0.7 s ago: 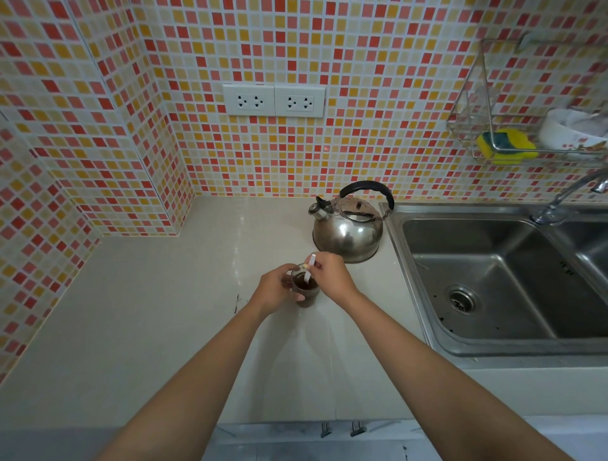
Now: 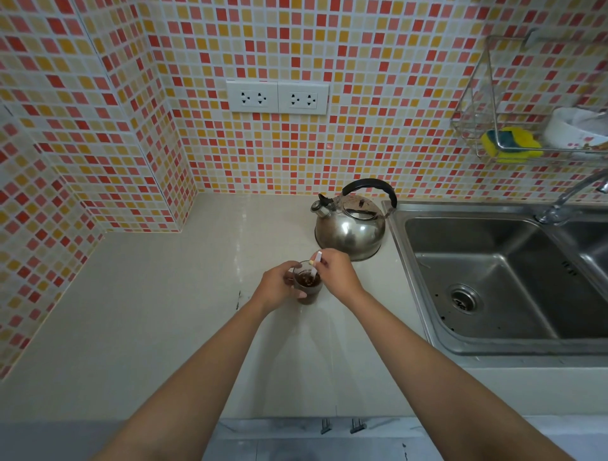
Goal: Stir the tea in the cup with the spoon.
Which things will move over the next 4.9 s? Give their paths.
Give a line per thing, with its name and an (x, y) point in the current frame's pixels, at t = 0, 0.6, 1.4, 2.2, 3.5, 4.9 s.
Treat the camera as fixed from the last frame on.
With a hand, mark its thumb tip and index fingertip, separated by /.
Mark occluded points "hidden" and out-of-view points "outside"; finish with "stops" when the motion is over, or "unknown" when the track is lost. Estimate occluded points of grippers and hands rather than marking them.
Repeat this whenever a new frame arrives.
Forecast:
white plastic spoon: (315, 265) (328, 268) (315, 269) (317, 267) (324, 269) (326, 272)
right hand: (317, 262)/(313, 268) (340, 260)/(333, 259) (315, 263)/(311, 271) (317, 264)/(314, 271) (327, 265)/(320, 271) (321, 271)/(322, 283)

